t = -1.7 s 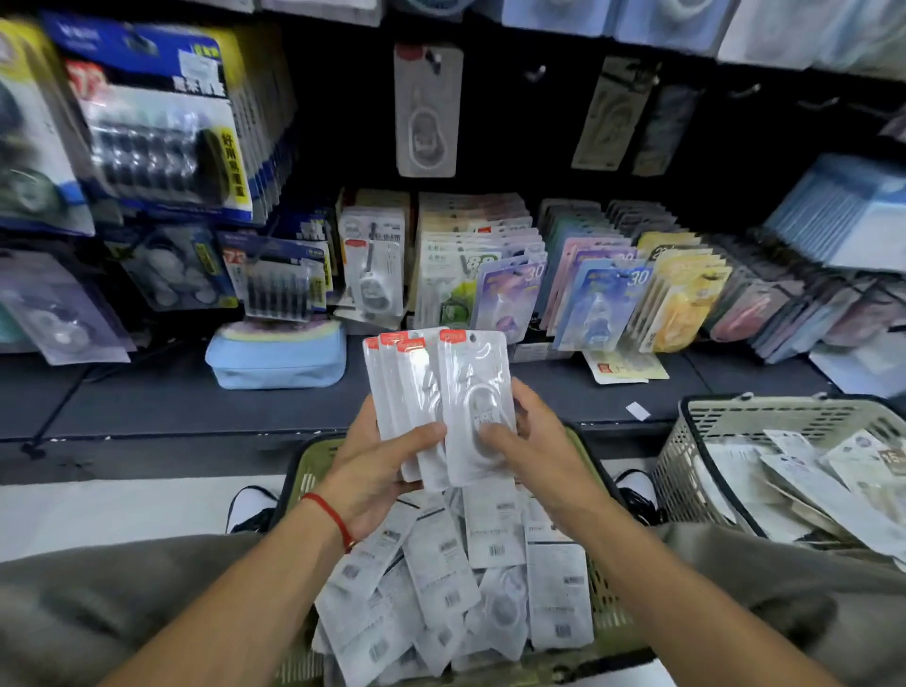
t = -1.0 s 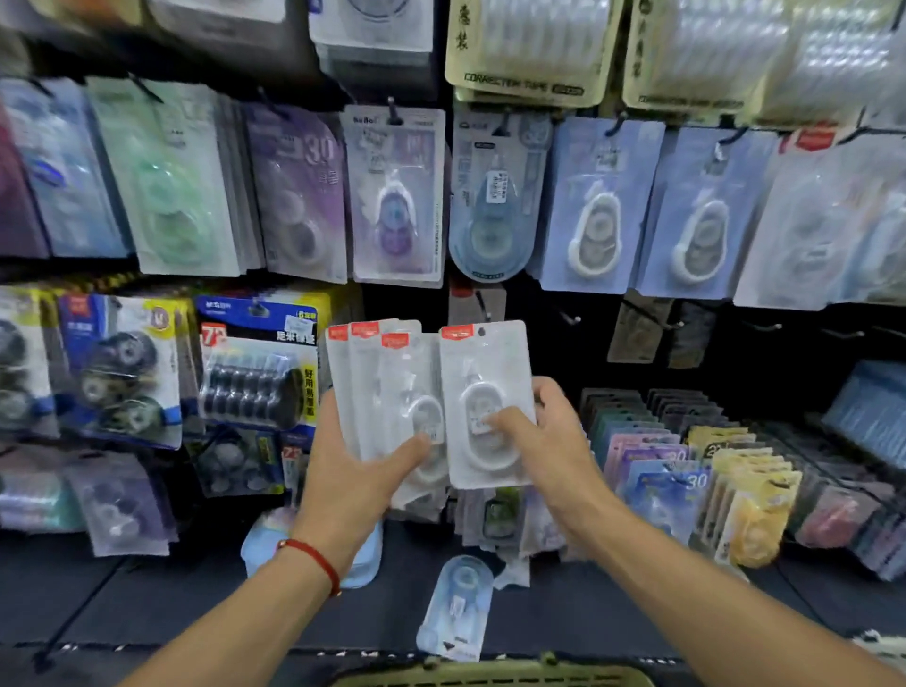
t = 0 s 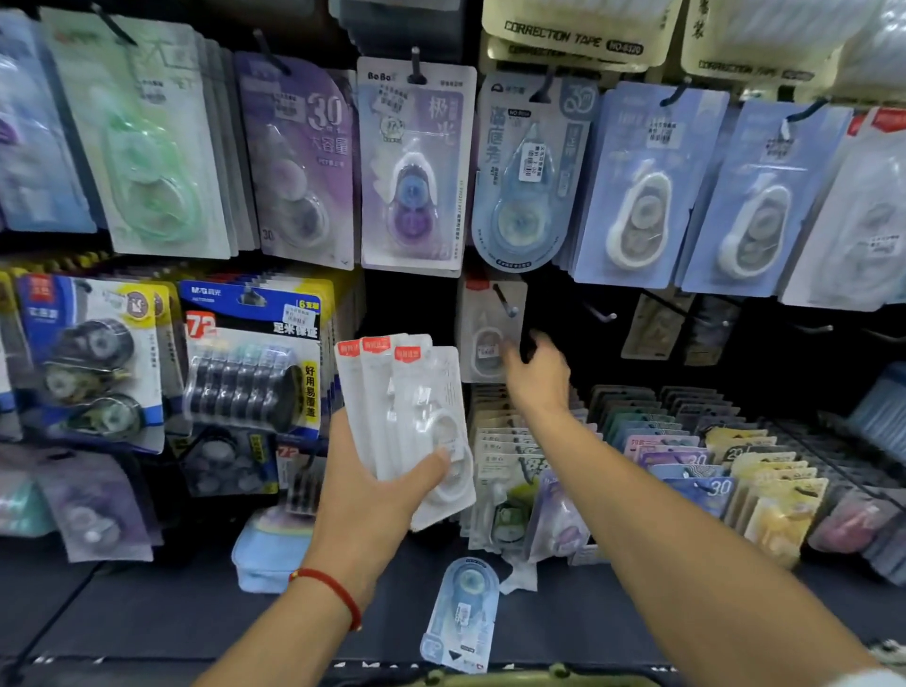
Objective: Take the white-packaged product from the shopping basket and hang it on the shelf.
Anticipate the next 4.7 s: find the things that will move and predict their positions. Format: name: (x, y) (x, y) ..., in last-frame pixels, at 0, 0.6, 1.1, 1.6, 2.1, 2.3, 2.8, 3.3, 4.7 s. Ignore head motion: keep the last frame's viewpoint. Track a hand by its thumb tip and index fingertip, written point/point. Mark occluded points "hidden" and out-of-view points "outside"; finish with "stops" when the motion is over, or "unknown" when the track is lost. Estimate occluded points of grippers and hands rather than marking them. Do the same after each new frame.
white correction tape pack: (432, 432) (513, 392) (513, 375) hidden hidden hidden hidden hidden hidden
white correction tape pack: (381, 408) (431, 409) (428, 409) (505, 390) (517, 374) (526, 346) hidden hidden hidden
white correction tape pack: (354, 404) (378, 405) (370, 400) (417, 417) (415, 409) (466, 409) (521, 385) (497, 356) (500, 391)
left hand: (449, 455)/(395, 397) (460, 419)/(421, 389) (445, 429)/(405, 387) (457, 428)/(425, 390) (435, 447)/(416, 399) (474, 449)/(446, 398) (488, 484)/(476, 405) (323, 459)/(332, 399) outside
right hand: (504, 340)/(522, 333) (520, 385)/(526, 372) (519, 380)/(543, 354) (511, 393)/(514, 385) (521, 382)/(547, 356) (478, 424)/(480, 405) (532, 387)/(534, 371) (482, 428)/(478, 369) outside

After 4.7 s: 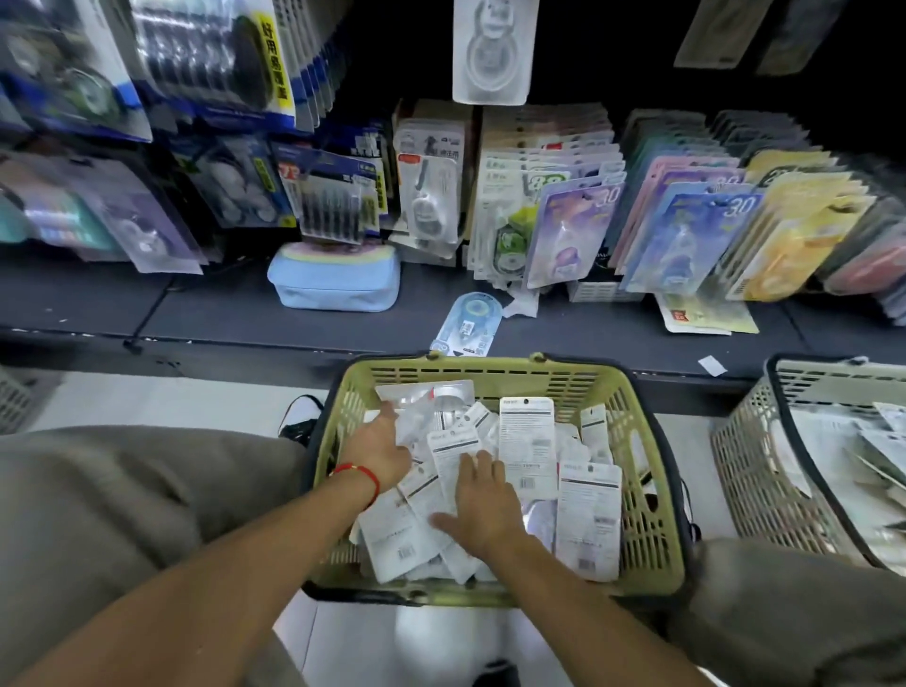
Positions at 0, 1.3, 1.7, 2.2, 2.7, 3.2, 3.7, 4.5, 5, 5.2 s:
white correction tape pack: hidden (518, 437) (472, 311) (518, 11) outside hidden hidden hidden hidden hidden
white correction tape pack: hidden (423, 422) (416, 306) (380, 50) (392, 37) (491, 15) (508, 24) hidden hidden hidden
white correction tape pack: hidden (396, 403) (397, 306) (340, 84) (342, 75) (395, 110) (389, 101) (518, 74) (517, 67) (516, 59)
left hand: (397, 446)/(399, 416) (436, 424)/(415, 401) (453, 318)/(423, 297) (401, 63)/(342, 27) (416, 53)/(352, 20) (400, 76)/(372, 39) (386, 92)/(363, 35) (468, 130)/(442, 62) (466, 144)/(447, 65) (464, 132)/(442, 63)
right hand: (434, 513)/(465, 462) (546, 431)/(531, 442) (493, 309)/(487, 308) (533, 18)/outside (510, 28)/outside (499, 25)/(514, 15) (512, 18)/(546, 18) (514, 24)/(528, 17) (513, 10)/(524, 2) outside

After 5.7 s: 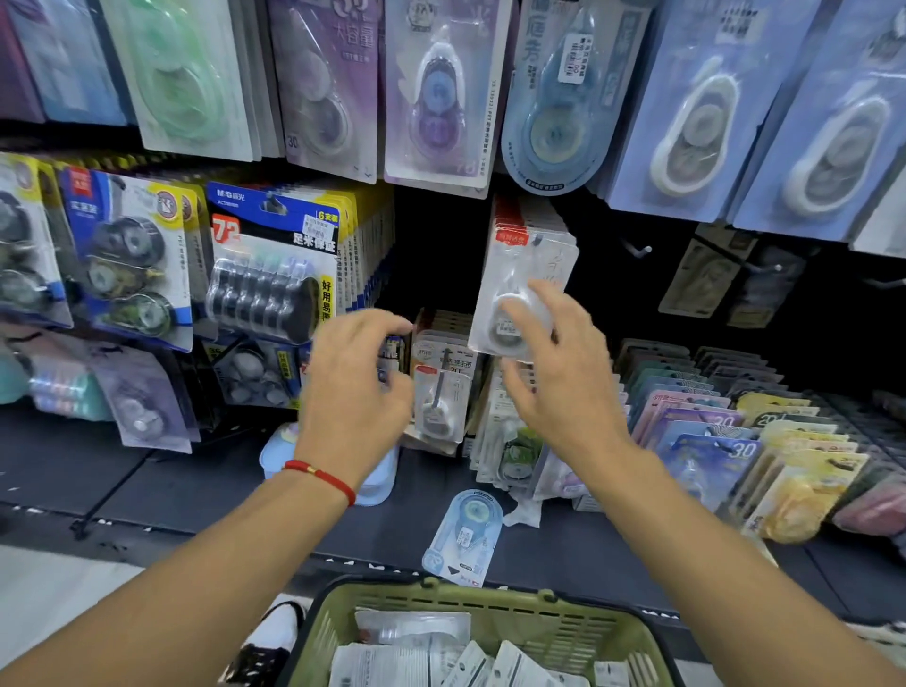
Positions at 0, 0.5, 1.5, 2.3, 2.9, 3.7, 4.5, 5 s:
white correction tape pack: (521, 293) (517, 311) (517, 311) (517, 311) (517, 311) (517, 311) (517, 311) hidden
white correction tape pack: hidden hidden hidden hidden hidden outside (562, 611) (564, 324)
white correction tape pack: hidden hidden hidden hidden hidden outside (469, 542) (439, 366)
white correction tape pack: hidden hidden hidden outside outside (412, 652) (425, 471) (384, 319)
white correction tape pack: hidden hidden hidden outside (387, 663) (381, 648) (390, 483) (348, 334)
left hand: (385, 377)/(403, 331) (342, 416)/(354, 348) outside outside outside/(429, 684) outside/(422, 645) (441, 542)/(429, 477) (414, 384)/(390, 322)
right hand: (512, 362)/(513, 306) (514, 376)/(499, 319) outside outside outside (507, 666)/(495, 668) (558, 539)/(551, 541) (570, 304)/(565, 292)

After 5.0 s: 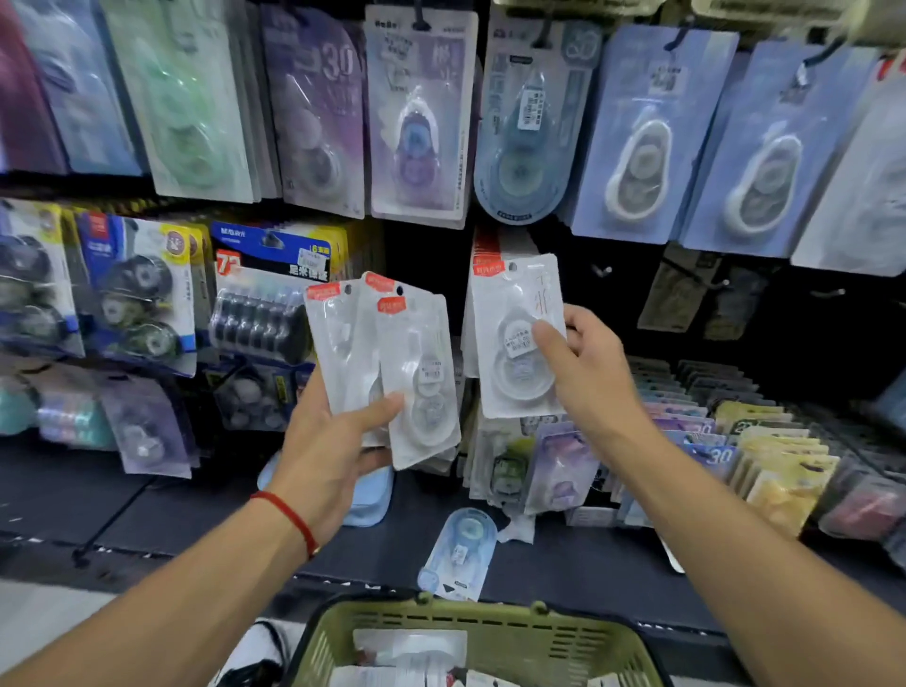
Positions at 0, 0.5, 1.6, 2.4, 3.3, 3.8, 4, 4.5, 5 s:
white correction tape pack: (520, 336) (506, 329) (490, 327) stops
white correction tape pack: (419, 380) (389, 367) (631, 348) (586, 315) (584, 263) (584, 263) hidden hidden hidden
white correction tape pack: (371, 340) (333, 324) (524, 364) (485, 344) (631, 358) (619, 333) (589, 307) (601, 267) (601, 267)
white correction tape pack: (338, 354) (302, 346) (424, 353) (407, 343) (473, 378) (464, 374) (466, 359) (501, 371) (607, 344)
left hand: (399, 398)/(376, 343) (371, 390)/(344, 333) (491, 418)/(472, 363) (477, 399)/(458, 347) (500, 418)/(484, 372) (471, 417)/(465, 375) (484, 408)/(468, 363) (501, 413)/(493, 366) (483, 427)/(501, 381)
right hand: (540, 321)/(535, 312) (521, 331)/(526, 328) (639, 353)/(626, 371) (598, 319)/(600, 320) (624, 370)/(611, 359) (621, 334)/(609, 340) (593, 313)/(599, 314) (526, 367)/(518, 363) (622, 348)/(621, 336)

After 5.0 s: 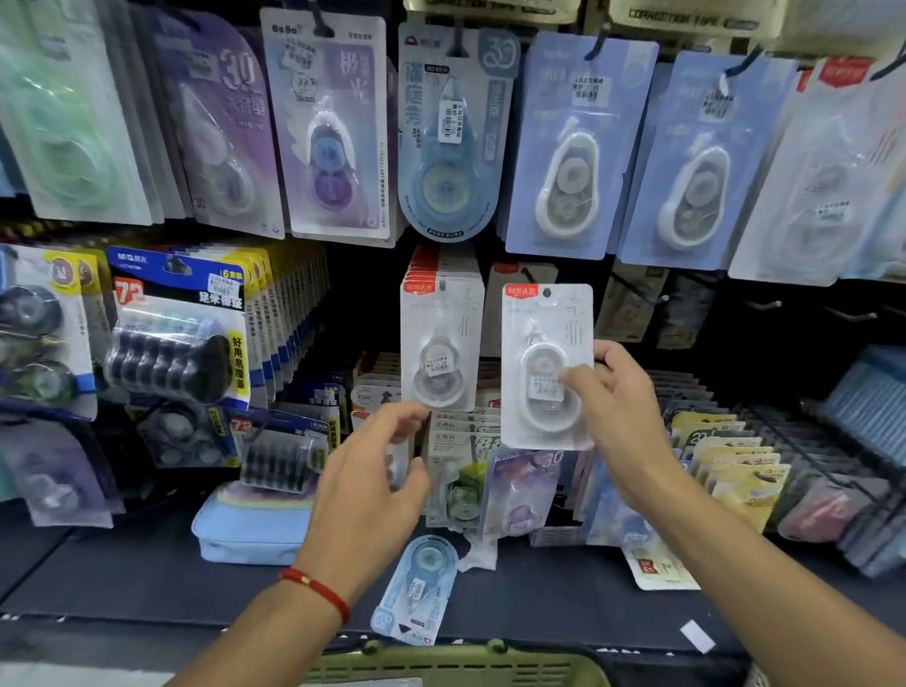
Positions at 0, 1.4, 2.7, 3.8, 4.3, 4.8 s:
white correction tape pack: (546, 365) (514, 302) stops
left hand: (417, 462)/(433, 412) (324, 581)/(361, 500) outside outside outside outside
right hand: (563, 369)/(562, 356) (517, 395)/(506, 357) outside outside outside outside

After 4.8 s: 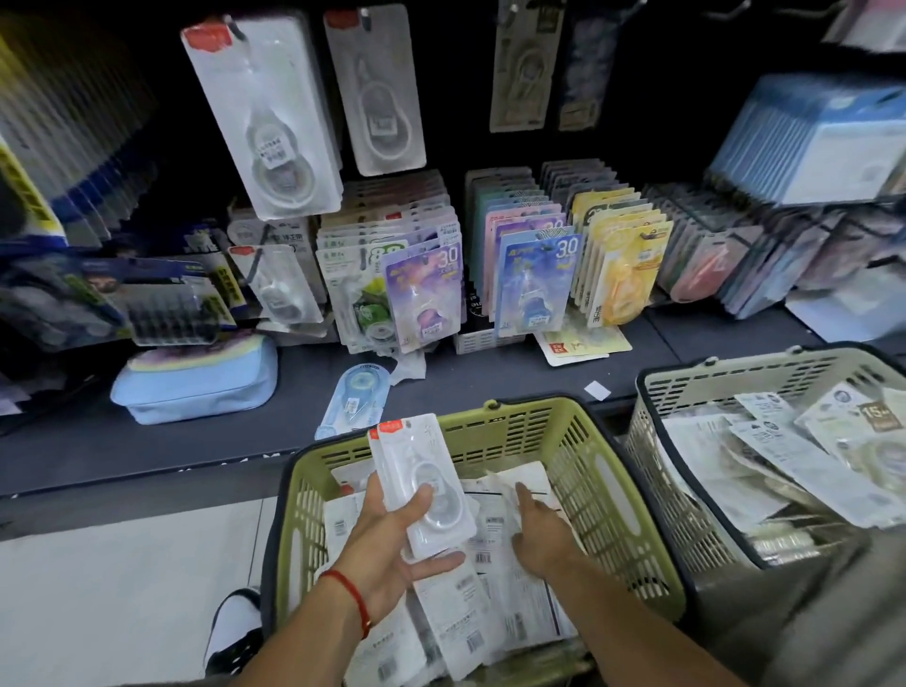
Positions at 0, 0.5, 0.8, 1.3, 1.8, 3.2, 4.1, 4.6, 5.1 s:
white correction tape pack: hidden (485, 335) (402, 130) (387, 122) (380, 97) hidden hidden hidden hidden
white correction tape pack: (428, 483) (409, 356) (276, 136) (211, 142) (253, 164) (384, 100) outside outside hidden
white correction tape pack: (385, 475) (365, 351) (182, 110) (92, 114) (159, 156) (242, 172) (376, 111) (388, 122) (367, 86)
left hand: (435, 496)/(418, 464) (424, 365)/(408, 331) (288, 145)/(239, 92) (208, 150)/(164, 99) (250, 176)/(227, 138) (253, 205)/(233, 167) (354, 212)/(311, 154) (328, 252)/(313, 158) (326, 255)/(316, 155)
right hand: (513, 532)/(523, 483) (501, 351)/(488, 317) (417, 143)/(423, 106) (394, 124)/(404, 96) (391, 126)/(415, 105) (378, 89)/(398, 95) (387, 95)/(391, 77) (404, 100)/(403, 70) (386, 130)/(391, 87)

